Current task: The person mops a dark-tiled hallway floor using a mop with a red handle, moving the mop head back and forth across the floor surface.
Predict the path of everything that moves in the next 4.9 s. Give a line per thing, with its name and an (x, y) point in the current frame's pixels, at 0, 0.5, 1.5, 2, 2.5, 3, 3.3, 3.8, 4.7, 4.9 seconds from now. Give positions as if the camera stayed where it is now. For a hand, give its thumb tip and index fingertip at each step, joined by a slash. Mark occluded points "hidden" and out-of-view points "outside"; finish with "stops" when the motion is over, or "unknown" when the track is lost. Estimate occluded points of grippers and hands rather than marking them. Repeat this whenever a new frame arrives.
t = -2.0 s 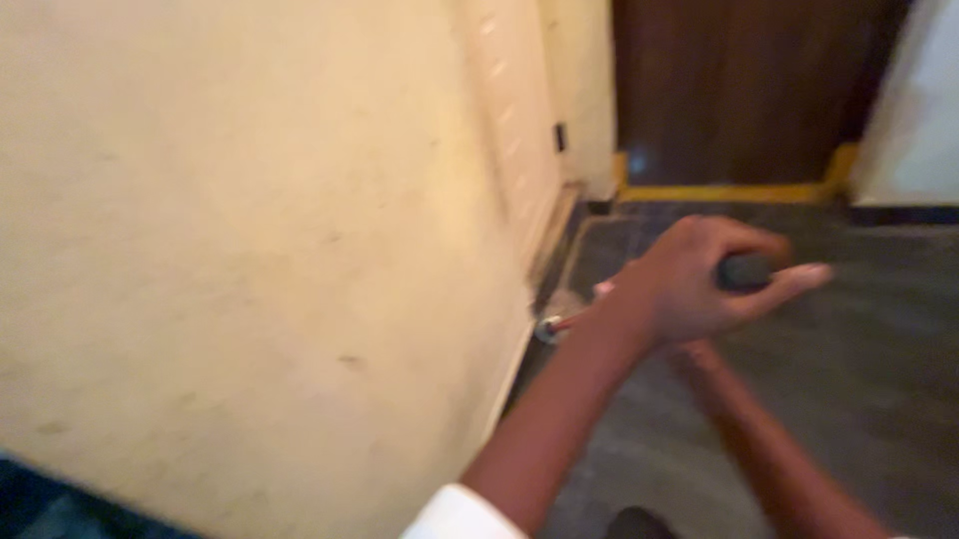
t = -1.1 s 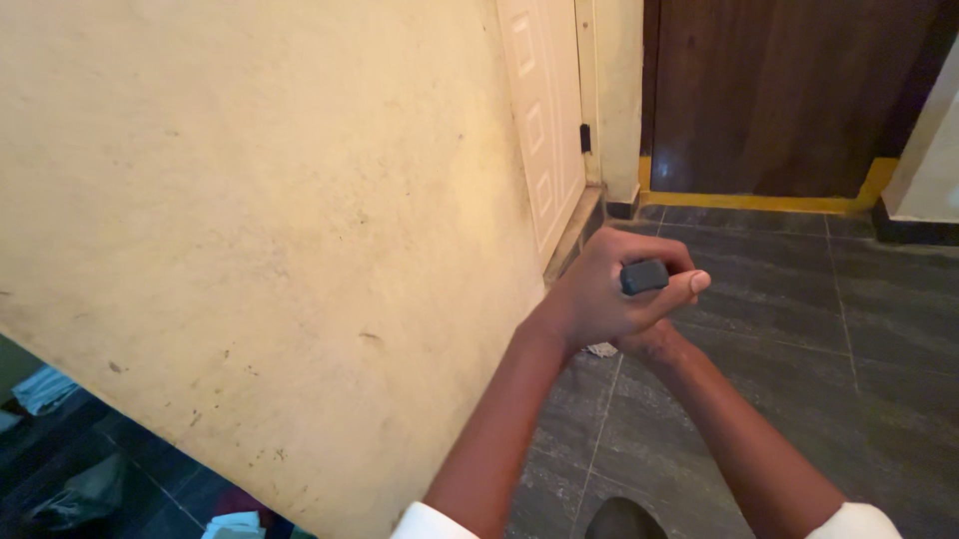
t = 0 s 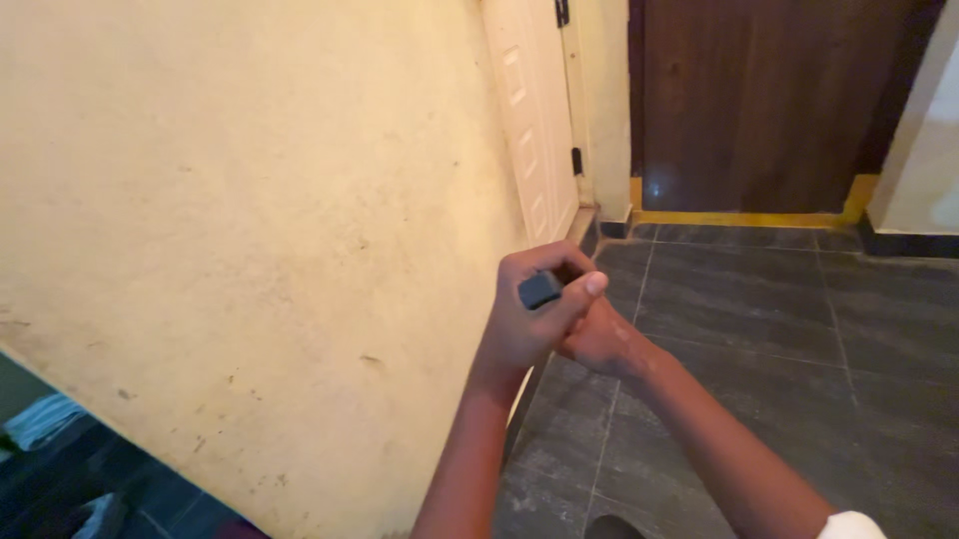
string mop with red handle: (551, 296) (557, 313) (642, 343) (667, 328) (722, 325) (777, 336) (824, 331) (918, 336) outside outside
left hand: (604, 278)/(595, 293) (551, 260)/(550, 279) (520, 263)/(528, 283) (542, 242)/(549, 261) (603, 222)/(609, 242) (661, 221)/(656, 234) (719, 223)/(715, 237) (831, 236)/(822, 254) outside outside
right hand: (537, 333)/(541, 309) (530, 327)/(537, 314) (536, 330)/(535, 323) (553, 309)/(557, 304) (602, 295)/(607, 288) (636, 292)/(645, 287) (682, 291)/(690, 291) (756, 299)/(760, 299) (921, 297)/(921, 307) outside

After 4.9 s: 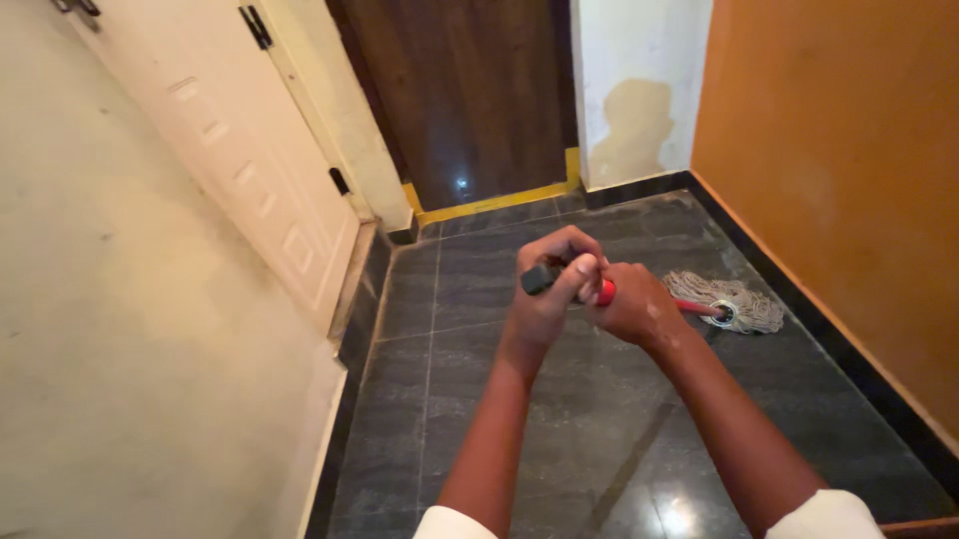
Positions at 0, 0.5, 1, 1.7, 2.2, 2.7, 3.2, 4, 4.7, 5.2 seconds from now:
string mop with red handle: (674, 304) (764, 286) (761, 287) (676, 297) (620, 289) (514, 310) (429, 340) (316, 424) (233, 442) (172, 395)
left hand: (593, 257)/(598, 267) (754, 258)/(749, 262) (762, 271)/(760, 280) (708, 298)/(706, 305) (647, 300)/(639, 307) (528, 297)/(524, 311) (434, 305)/(446, 316) (298, 328)/(338, 344) (204, 346)/(249, 357) (129, 344)/(158, 359)
right hand: (587, 282)/(599, 298) (689, 283)/(693, 269) (694, 283)/(703, 274) (654, 293)/(659, 288) (606, 278)/(608, 274) (505, 289)/(513, 278) (423, 305)/(436, 275) (317, 333)/(323, 317) (245, 358)/(260, 314) (182, 345)/(189, 316)

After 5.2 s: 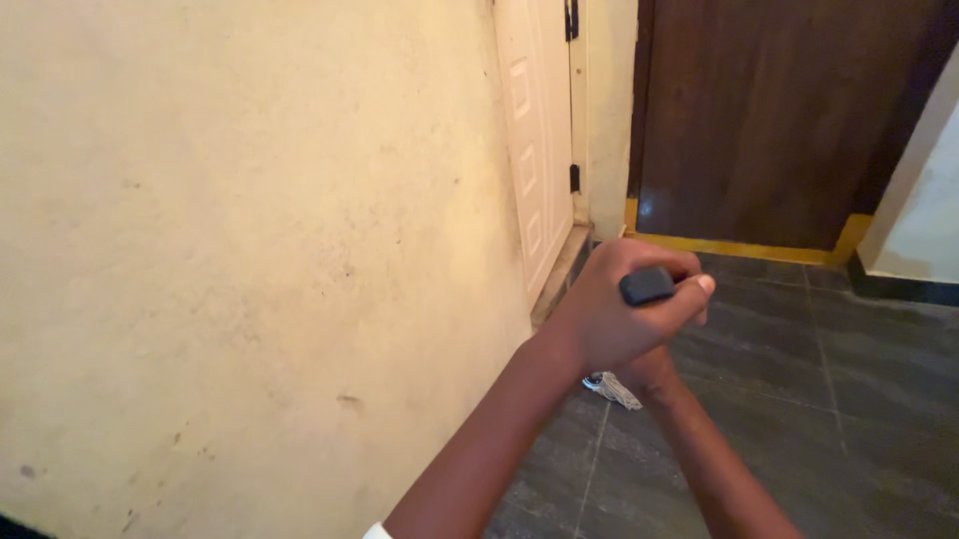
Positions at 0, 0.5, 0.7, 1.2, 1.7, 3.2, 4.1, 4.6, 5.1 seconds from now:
string mop with red handle: (622, 344) (576, 308) (574, 331) (578, 346) (559, 374) (617, 366) (648, 358) (679, 348) (715, 335)
left hand: (708, 287)/(696, 309) (639, 294)/(630, 314) (642, 319)/(639, 333) (655, 320)/(650, 319) (549, 301)/(547, 353) (689, 254)/(658, 309) (745, 234)/(718, 286) (757, 192)/(739, 252) (847, 176)/(815, 240)
right hand: (596, 296)/(594, 269) (539, 338)/(547, 305) (540, 361)/(542, 332) (525, 361)/(538, 317) (508, 401)/(511, 358) (586, 365)/(596, 359) (616, 356)/(627, 353) (643, 353)/(657, 342) (669, 347)/(682, 337)

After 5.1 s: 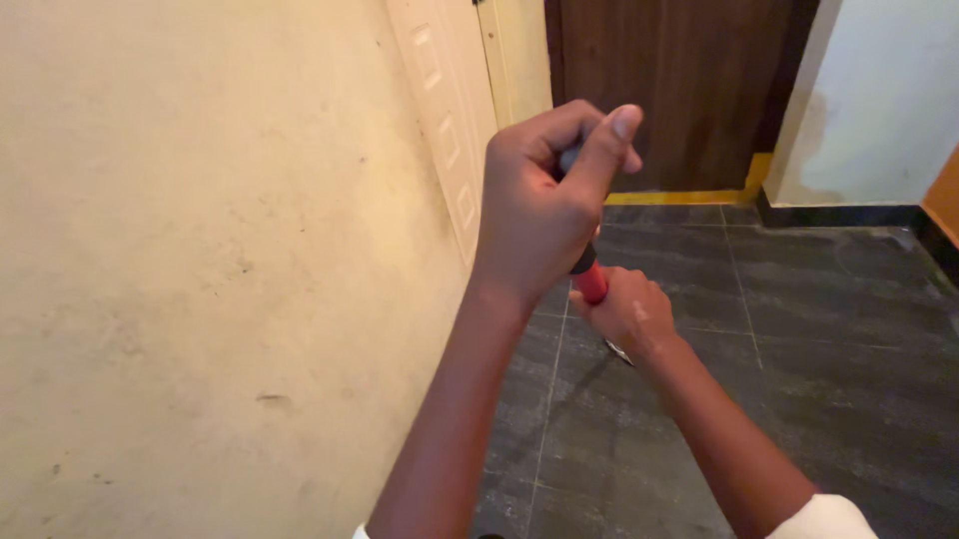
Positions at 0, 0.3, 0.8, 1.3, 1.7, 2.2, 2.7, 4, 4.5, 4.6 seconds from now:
string mop with red handle: (593, 284) (600, 297) (642, 337) (755, 348) (830, 317) (821, 360) (908, 383) outside outside outside
left hand: (629, 119)/(623, 182) (635, 131)/(626, 197) (735, 162)/(717, 219) (924, 207)/(877, 257) outside (941, 288)/(904, 322) outside outside outside outside
right hand: (576, 303)/(589, 292) (580, 318)/(598, 304) (610, 328)/(619, 303) (686, 330)/(695, 298) (752, 337)/(769, 322) (767, 363)/(767, 350) (835, 369)/(841, 359) outside outside outside

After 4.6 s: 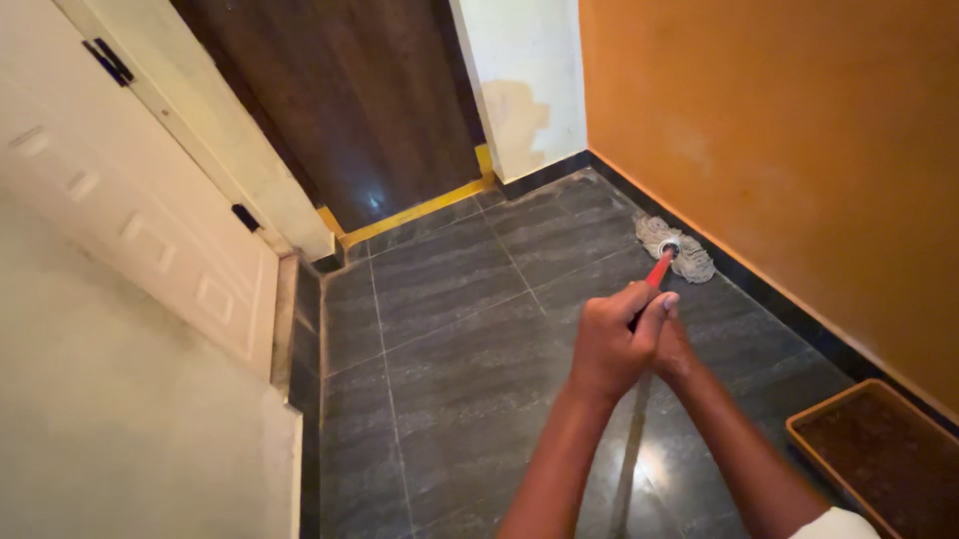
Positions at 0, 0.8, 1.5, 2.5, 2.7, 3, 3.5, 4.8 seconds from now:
string mop with red handle: (656, 277) (606, 318) (542, 352) (360, 237) (316, 233) (276, 236) (213, 252) (34, 384)
left hand: (669, 296)/(660, 307) (585, 331)/(585, 345) (501, 332)/(502, 352) (355, 196)/(357, 229) (318, 187)/(327, 227) (272, 208)/(286, 253) (180, 227)/(192, 274) (120, 296)/(129, 342)
right hand: (622, 303)/(621, 309) (562, 342)/(567, 336) (486, 356)/(490, 343) (391, 271)/(390, 278) (347, 272)/(349, 267) (291, 289)/(298, 283) (244, 303)/(246, 304) (82, 400)/(97, 373)

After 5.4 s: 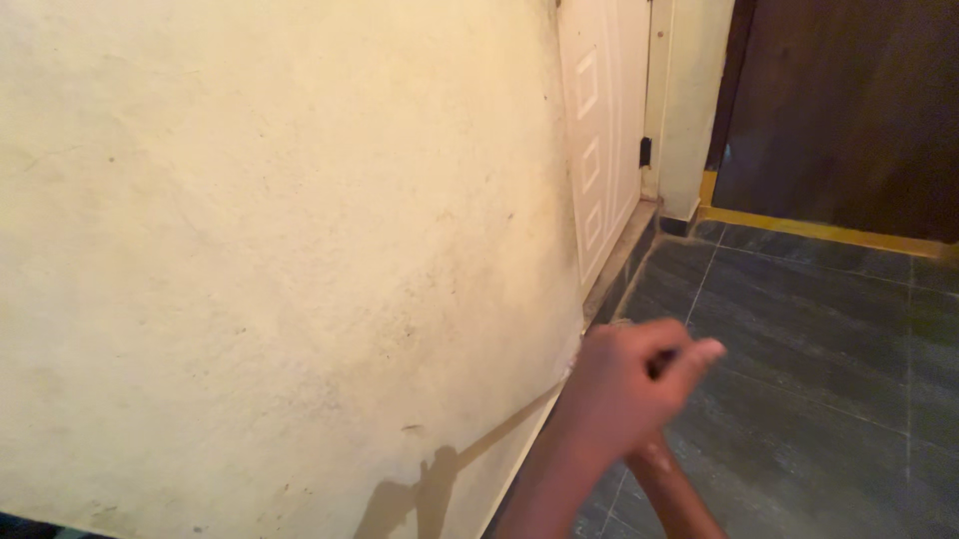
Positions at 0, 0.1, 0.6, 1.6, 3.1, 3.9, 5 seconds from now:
string mop with red handle: (644, 356) (614, 350) (545, 362) (537, 372) (662, 403) (712, 421) (944, 487)
left hand: (712, 351)/(682, 377) (662, 328)/(646, 354) (496, 373)/(508, 366) (434, 395)/(453, 397) (546, 389)/(557, 399) (583, 396)/(596, 405) (852, 465)/(854, 471)
right hand: (605, 361)/(598, 354) (581, 361)/(579, 356) (522, 402)/(525, 381) (499, 416)/(504, 407) (596, 422)/(603, 418) (626, 431)/(636, 427) (809, 477)/(821, 469)

